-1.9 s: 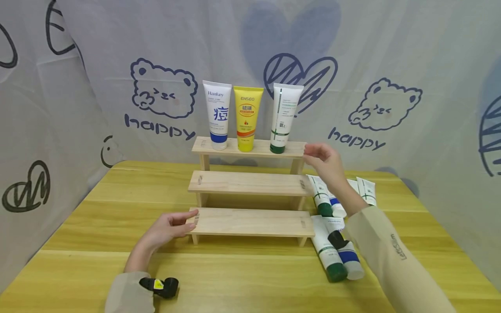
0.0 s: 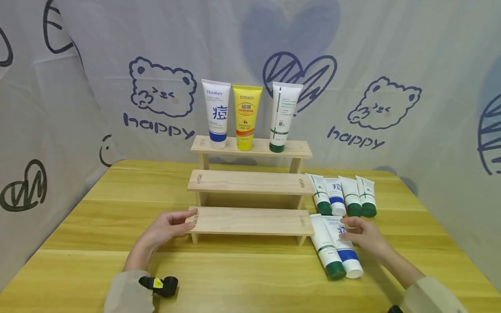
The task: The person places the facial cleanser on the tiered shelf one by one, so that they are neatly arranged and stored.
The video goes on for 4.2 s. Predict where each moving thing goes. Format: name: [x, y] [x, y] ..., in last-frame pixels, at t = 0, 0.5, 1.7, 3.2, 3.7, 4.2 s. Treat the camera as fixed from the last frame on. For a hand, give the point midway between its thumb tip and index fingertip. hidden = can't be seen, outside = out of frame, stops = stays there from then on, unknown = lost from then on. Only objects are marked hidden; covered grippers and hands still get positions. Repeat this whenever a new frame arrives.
white Hankey cleanser tube with blue band: [343, 245] [344, 244] [353, 240] [330, 194] [309, 179] [287, 170]
right hand: [333, 224] [329, 227] [341, 223] [328, 179] [313, 169] [291, 162]

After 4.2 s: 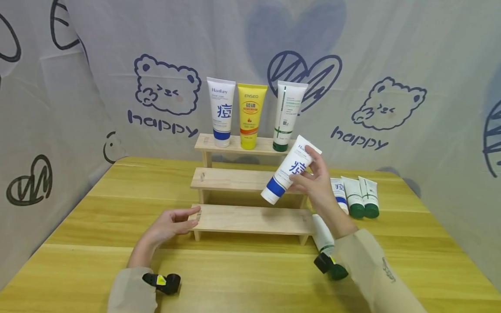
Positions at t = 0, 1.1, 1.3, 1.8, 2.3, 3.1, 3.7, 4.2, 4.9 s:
white Hankey cleanser tube with blue band: [290, 169] [238, 147] [230, 149] [218, 150] stops
right hand: [295, 161] [239, 143] [230, 143] [221, 145] [225, 150] [255, 165] [277, 179] [291, 192] [317, 210]

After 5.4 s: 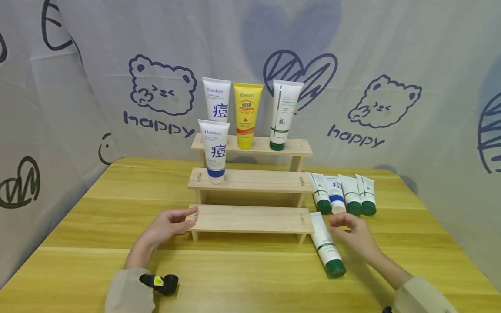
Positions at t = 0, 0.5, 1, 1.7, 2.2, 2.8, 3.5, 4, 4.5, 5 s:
plain white tube with green cap: [326, 244] [326, 244] [326, 244] [330, 241] [334, 228] [328, 207] [312, 185] [298, 169] [280, 161] [262, 149]
right hand: [323, 221] [317, 227] [312, 229] [322, 226] [325, 211] [322, 192] [314, 173] [301, 162] [283, 154] [261, 144]

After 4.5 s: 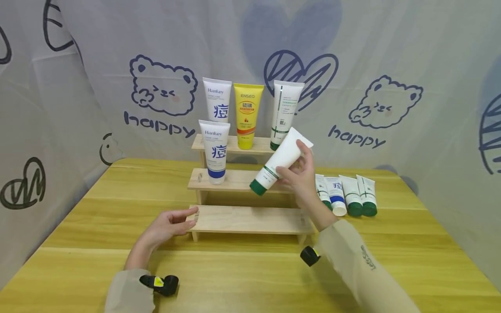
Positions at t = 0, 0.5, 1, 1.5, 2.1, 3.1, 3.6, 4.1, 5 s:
plain white tube with green cap: [281, 162] [262, 150] [247, 150] stops
right hand: [284, 154] [261, 144] [246, 145] [249, 155] [264, 177] [298, 204] [323, 212] [347, 207] [361, 200]

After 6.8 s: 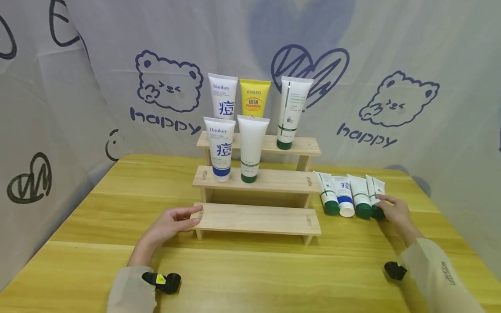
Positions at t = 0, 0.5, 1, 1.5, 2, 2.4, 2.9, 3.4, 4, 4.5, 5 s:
white tube with green cross and printed text: [377, 195] [384, 196] [389, 190] [388, 184] [387, 179] [373, 170] [360, 162] [339, 152] [311, 148] [295, 152] [290, 152]
right hand: [369, 197] [374, 196] [379, 193] [380, 186] [371, 182] [358, 176] [343, 171] [321, 163] [294, 161] [281, 165] [280, 171]

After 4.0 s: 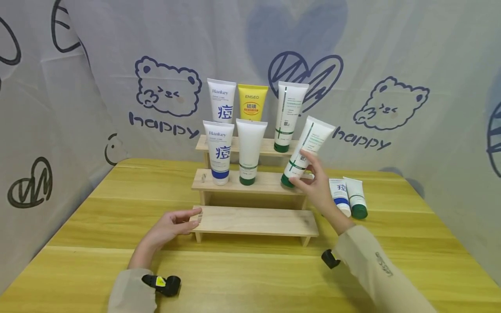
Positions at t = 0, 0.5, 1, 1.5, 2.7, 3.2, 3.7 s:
white tube with green cross and printed text: [308, 151] [292, 155] [287, 155] stops
right hand: [291, 164] [279, 167] [278, 173] [298, 181] [347, 190] stops

